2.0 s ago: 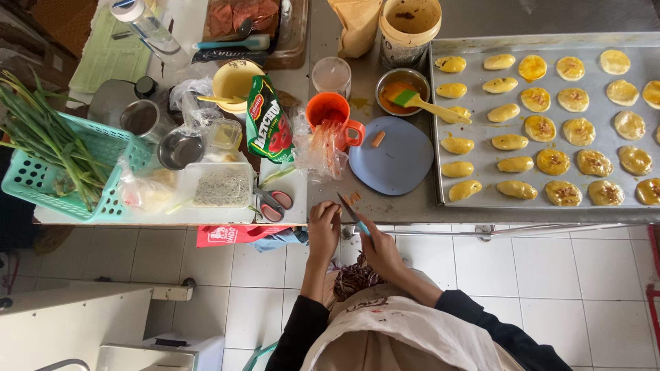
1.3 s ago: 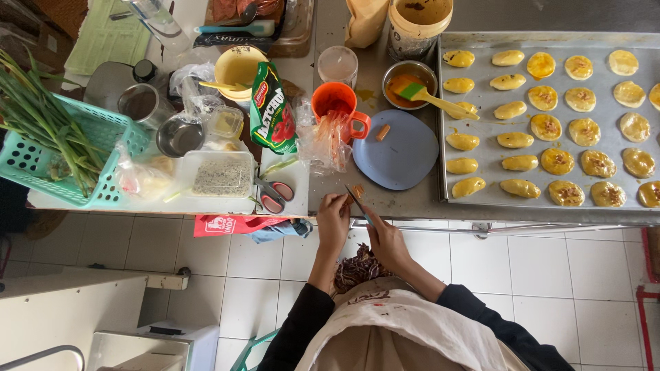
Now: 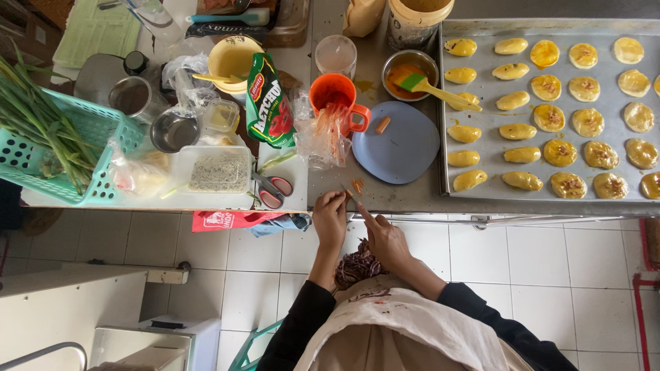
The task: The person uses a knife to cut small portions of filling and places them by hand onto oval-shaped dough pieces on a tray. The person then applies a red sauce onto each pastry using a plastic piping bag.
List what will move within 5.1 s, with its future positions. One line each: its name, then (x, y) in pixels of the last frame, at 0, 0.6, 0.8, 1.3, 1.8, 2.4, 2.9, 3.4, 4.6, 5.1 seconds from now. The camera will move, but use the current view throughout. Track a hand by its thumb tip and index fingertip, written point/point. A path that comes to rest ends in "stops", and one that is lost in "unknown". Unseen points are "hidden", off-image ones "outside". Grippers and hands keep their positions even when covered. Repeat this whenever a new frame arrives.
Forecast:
knife with light blue handle: (361, 209) (361, 209) (363, 210) (371, 210) (396, 207) (373, 206) (370, 205) stops
left hand: (344, 199)/(344, 194) (344, 199)/(343, 195) (344, 199)/(344, 196) (348, 199)/(357, 190) (354, 197)/(366, 180) (357, 197)/(348, 183) (352, 197)/(346, 182) (351, 194)/(349, 185) (353, 193)/(344, 182) (348, 194)/(347, 191)
right hand: (369, 225)/(362, 203) (369, 227)/(363, 203) (368, 229)/(361, 205) (373, 218)/(365, 200) (401, 219)/(390, 198) (376, 216)/(374, 192) (371, 218)/(369, 194) stops

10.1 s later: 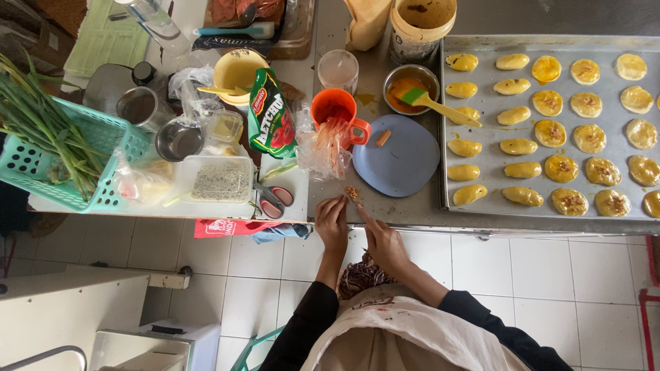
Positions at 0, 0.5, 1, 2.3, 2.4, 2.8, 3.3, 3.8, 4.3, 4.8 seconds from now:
knife with light blue handle: (361, 211) (358, 213) (358, 215) (412, 169) stops
left hand: (344, 203)/(344, 197) (341, 202)/(339, 196) (341, 203)/(339, 197) (333, 201)/(331, 190) (333, 202)/(331, 190) (338, 205)/(335, 194) (335, 212)/(330, 203) (370, 219)/(364, 212) (366, 225)/(360, 218) (350, 238)/(344, 231)
right hand: (368, 229)/(361, 205) (363, 229)/(358, 206) (363, 231)/(358, 208) (359, 213)/(344, 191) (360, 212)/(347, 192) (350, 191)/(349, 185) (604, 142)/(605, 138) (641, 164)/(649, 158) (659, 135)/outside (646, 123)/(641, 121)

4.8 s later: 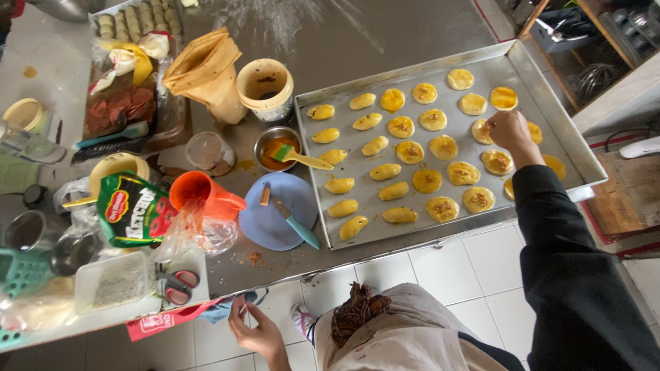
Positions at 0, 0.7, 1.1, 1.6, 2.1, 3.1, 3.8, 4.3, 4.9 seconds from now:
knife with light blue handle: (294, 223) (294, 223) (294, 223) (294, 223) (294, 223) (294, 223) (294, 223) (306, 212) (289, 232)
short sausage piece: (265, 196) (265, 196) (265, 196) (265, 196) (265, 196) (265, 196) (245, 215) (222, 238) (244, 220)
left hand: (247, 304)/(236, 300) (243, 268)/(221, 253) (219, 280)/(195, 267) (230, 269)/(209, 256) (239, 272)/(208, 275) (256, 270)/(239, 265) (287, 192)/(280, 184) (237, 237)/(221, 231) (258, 217)/(245, 215)
right hand: (491, 124)/(489, 123) (269, 278)/(251, 259) (277, 269)/(257, 256) (283, 232)/(283, 228) (482, 98)/(483, 98) (479, 67)/(476, 70) (346, 233)/(332, 227) (314, 232)/(321, 222) (305, 243)/(309, 227)

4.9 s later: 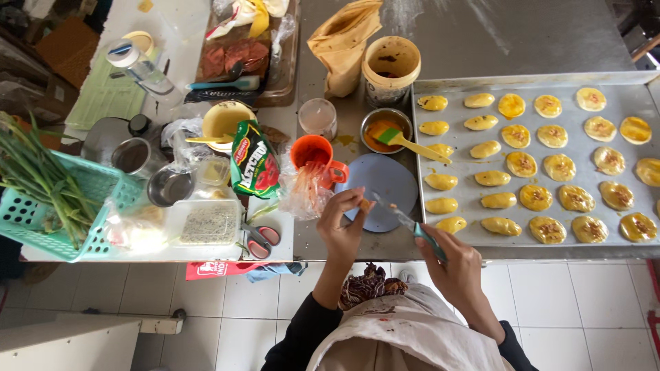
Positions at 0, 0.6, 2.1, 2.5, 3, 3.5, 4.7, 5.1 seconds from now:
knife with light blue handle: (411, 226) (405, 228) (388, 189) (391, 186) (397, 188) (395, 228) (397, 189) (400, 198)
short sausage piece: (364, 204) (361, 197) (371, 210) (373, 215) (376, 214) (341, 211) (352, 213) (365, 220)
left hand: (371, 203)/(361, 199) (361, 196)/(354, 201) (371, 213)/(367, 204) (364, 209)/(371, 209) (371, 213)/(367, 207) (329, 202)/(344, 204) (351, 213)/(355, 201) (371, 222)/(367, 206)
right hand: (419, 240)/(423, 225) (411, 244)/(417, 231) (380, 204)/(381, 209) (381, 207)/(379, 213) (388, 209)/(386, 216) (403, 236)/(404, 227) (381, 206)/(384, 200) (376, 214)/(379, 213)

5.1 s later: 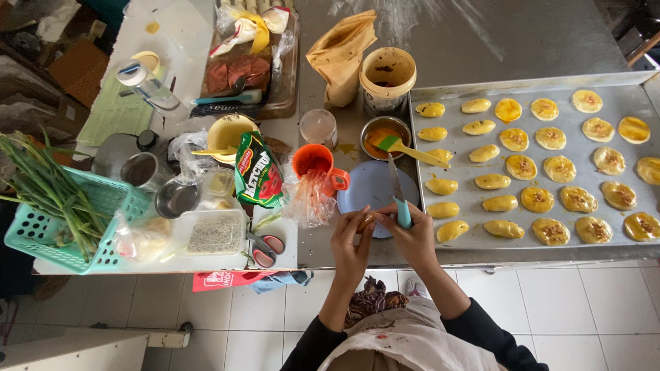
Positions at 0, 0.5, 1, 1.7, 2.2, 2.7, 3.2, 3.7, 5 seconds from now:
knife with light blue handle: (399, 198) (398, 210) (399, 184) (392, 186) (395, 189) (400, 193) (392, 193) (381, 185) (376, 225)
short sausage piece: (366, 221) (364, 213) (368, 211) (366, 213) (367, 212) (346, 209) (356, 212) (336, 205) (323, 230)
left hand: (372, 223)/(368, 207) (368, 219)/(363, 199) (371, 218)/(369, 202) (366, 219)/(366, 207) (374, 220)/(372, 208) (348, 213)/(349, 204) (359, 218)/(355, 207) (337, 213)/(330, 191) (323, 236)/(327, 219)
right hand: (377, 215)/(380, 214) (381, 221)/(384, 222) (381, 206)/(381, 200) (381, 208)/(379, 210) (380, 213)/(382, 210) (387, 216)/(388, 203) (376, 214)/(375, 212) (380, 191)/(389, 191) (392, 248)/(384, 221)

